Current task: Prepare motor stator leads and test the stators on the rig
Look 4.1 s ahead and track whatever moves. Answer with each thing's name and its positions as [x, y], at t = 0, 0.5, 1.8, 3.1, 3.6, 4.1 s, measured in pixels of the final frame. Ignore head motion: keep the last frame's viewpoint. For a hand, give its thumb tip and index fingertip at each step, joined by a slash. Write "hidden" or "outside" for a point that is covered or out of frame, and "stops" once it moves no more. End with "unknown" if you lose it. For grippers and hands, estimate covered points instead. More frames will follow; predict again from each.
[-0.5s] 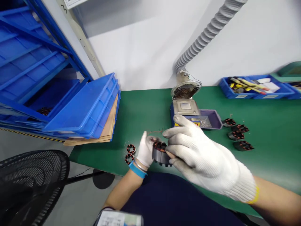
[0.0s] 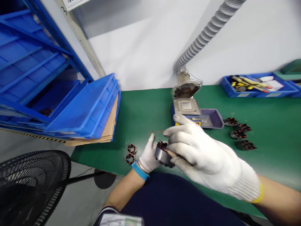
copper-wound motor stator: [164, 154] [171, 159] [147, 143] [163, 144] [164, 156] [168, 151]
left hand: [151, 135]/[169, 147] [161, 138]/[174, 149] [137, 135]/[148, 137] [158, 145]/[164, 146] [165, 153]/[168, 148] unknown
right hand: [176, 150]/[172, 154] [179, 148]/[175, 152] [178, 149]/[178, 148] [175, 151]/[177, 156] [173, 148]/[181, 154] [174, 145]/[180, 150]

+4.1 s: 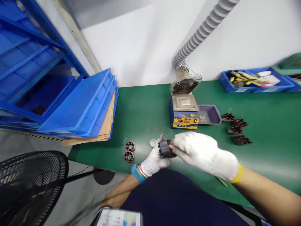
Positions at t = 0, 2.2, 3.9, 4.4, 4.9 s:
copper-wound motor stator: [166, 149] [178, 150] hidden [187, 144] [192, 141]
right hand: [172, 144]/[178, 148] [177, 154]/[173, 140] unknown

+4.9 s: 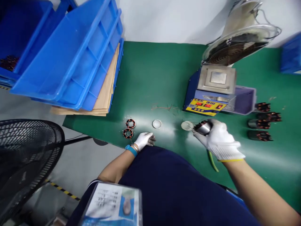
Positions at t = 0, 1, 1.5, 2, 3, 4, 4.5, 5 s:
copper-wound motor stator: [204, 128] [244, 81] [229, 70] [261, 61] [186, 120] [118, 128] stops
copper-wound motor stator: hidden hidden hidden hidden hidden outside [292, 156] [197, 132]
left hand: [154, 132]/[153, 137] [153, 129]/[153, 136] [151, 128]/[152, 135] [152, 128]/[152, 136] [174, 126]/[172, 124] unknown
right hand: [193, 130]/[206, 123] [238, 84]/[250, 75] [229, 65]/[233, 66] [230, 69]/[254, 61] [176, 125]/[188, 114] outside [286, 157]/[286, 162] [199, 160]/[196, 139]

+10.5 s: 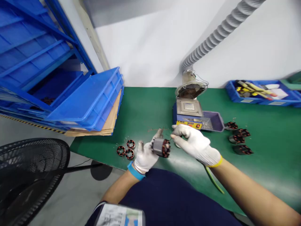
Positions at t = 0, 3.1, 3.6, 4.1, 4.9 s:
copper-wound motor stator: [161, 148] [158, 152] [156, 151] [157, 152] [162, 151]
left hand: [140, 137]/[163, 133] [153, 135]/[159, 146] [153, 138]/[154, 144] [153, 139]/[154, 144] [147, 149]/[164, 140]
right hand: [172, 134]/[176, 140] [164, 148]/[163, 143] [168, 142]/[169, 142] [170, 147]/[167, 145] [175, 143]/[178, 147]

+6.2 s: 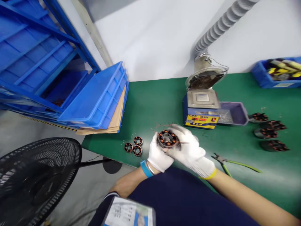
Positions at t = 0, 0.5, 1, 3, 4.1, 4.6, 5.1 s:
copper-wound motor stator: [168, 139] [185, 153] [193, 155] [205, 142] [216, 115] [205, 93] [229, 83]
left hand: [159, 131]/[171, 133] [180, 138]/[179, 139] [181, 147]/[173, 151] [158, 149]/[163, 155] stops
right hand: [164, 148]/[170, 131] [186, 161]/[181, 146] [192, 164]/[187, 147] [200, 147]/[207, 137] [214, 117]/[218, 110] [203, 88]/[209, 88] [212, 91]/[222, 88]

